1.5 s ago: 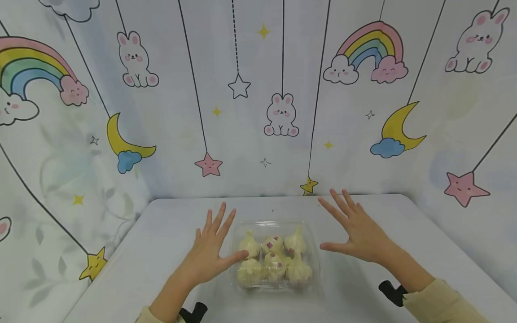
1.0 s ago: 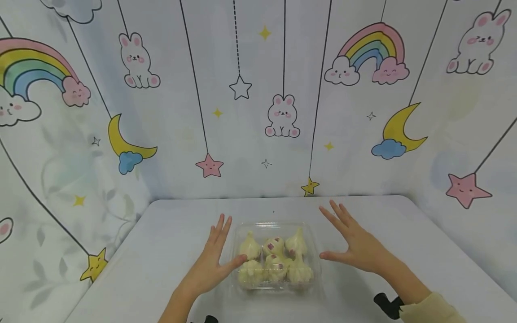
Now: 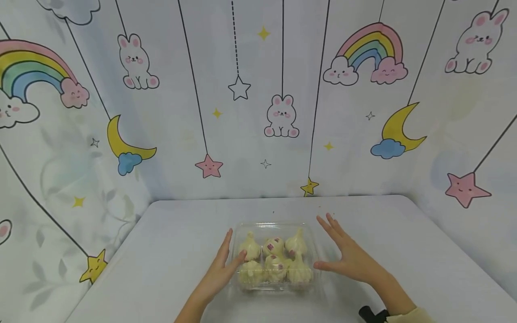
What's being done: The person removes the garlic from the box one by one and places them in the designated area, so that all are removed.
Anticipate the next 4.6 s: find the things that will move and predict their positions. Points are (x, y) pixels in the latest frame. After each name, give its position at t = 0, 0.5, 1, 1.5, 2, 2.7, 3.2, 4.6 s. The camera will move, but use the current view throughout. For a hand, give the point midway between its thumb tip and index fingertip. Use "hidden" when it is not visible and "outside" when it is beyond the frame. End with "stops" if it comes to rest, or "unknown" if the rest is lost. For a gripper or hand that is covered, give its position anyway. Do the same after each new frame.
left hand: (238, 241) (238, 243) (245, 253) (247, 259) (246, 259) (244, 259) (245, 258) (241, 259)

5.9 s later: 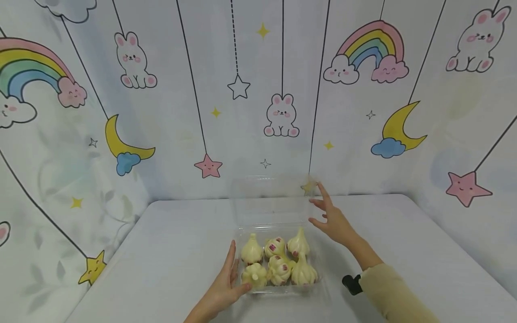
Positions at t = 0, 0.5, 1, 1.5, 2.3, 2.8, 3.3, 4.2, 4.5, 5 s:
right hand: (316, 202) (310, 211) (309, 220) (309, 221) (308, 220) (302, 225) (286, 231) (265, 238) (256, 241) (252, 241)

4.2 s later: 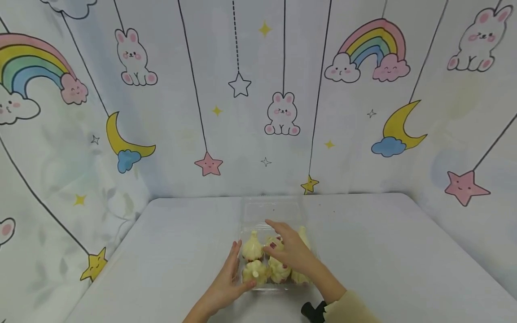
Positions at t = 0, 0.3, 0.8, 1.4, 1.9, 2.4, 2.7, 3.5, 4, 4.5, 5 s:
white garlic bulb: (253, 248) (253, 248) (253, 248) (253, 248) (252, 246) (250, 246) (250, 245) (258, 237) (274, 234) (290, 232) (307, 228)
right hand: (265, 236) (257, 238) (252, 239) (248, 242) (246, 244) (244, 246) (245, 245) (253, 234) (269, 229) (288, 228) (305, 225)

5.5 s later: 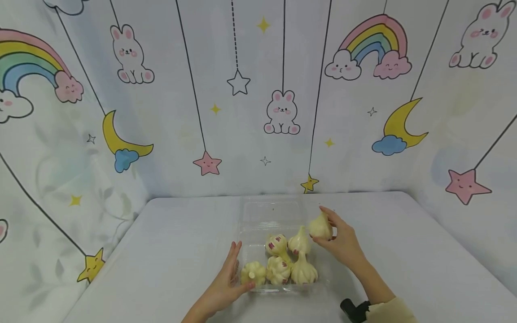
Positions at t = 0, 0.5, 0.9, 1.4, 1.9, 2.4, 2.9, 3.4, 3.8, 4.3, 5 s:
white garlic bulb: (321, 228) (328, 228) (330, 229) (331, 233) (329, 235) stops
right hand: (318, 224) (328, 223) (329, 225) (330, 231) (328, 231) (331, 228) (328, 225) (316, 226) (304, 227) (289, 229) (278, 234)

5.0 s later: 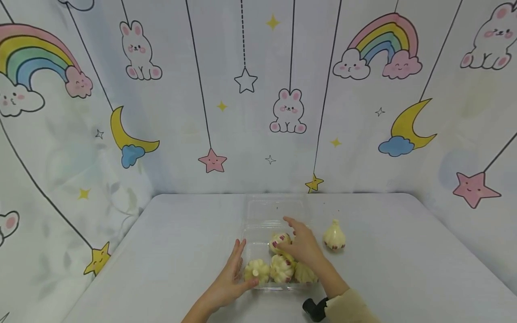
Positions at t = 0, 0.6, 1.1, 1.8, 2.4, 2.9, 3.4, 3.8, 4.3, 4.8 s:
garlic bulb with purple patches: (279, 243) (279, 243) (278, 243) (276, 242) (278, 236) (288, 233) (295, 229) (306, 224) (321, 222) (331, 222)
right hand: (282, 232) (276, 237) (275, 241) (274, 239) (277, 234) (288, 233) (295, 226) (304, 223) (319, 219) (329, 218)

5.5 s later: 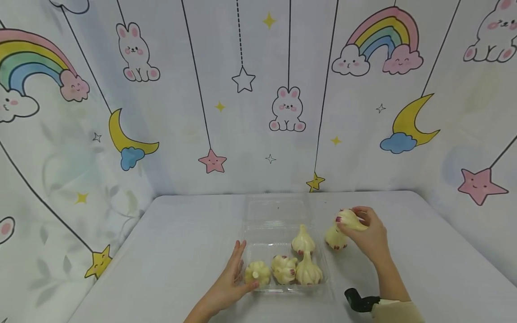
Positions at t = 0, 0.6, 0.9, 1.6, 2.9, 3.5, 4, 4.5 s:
garlic bulb with purple patches: (348, 220) (360, 223) (363, 226) (362, 235) (357, 235) stops
right hand: (349, 217) (360, 218) (363, 222) (362, 233) (363, 231) (353, 224) (333, 224) (320, 224)

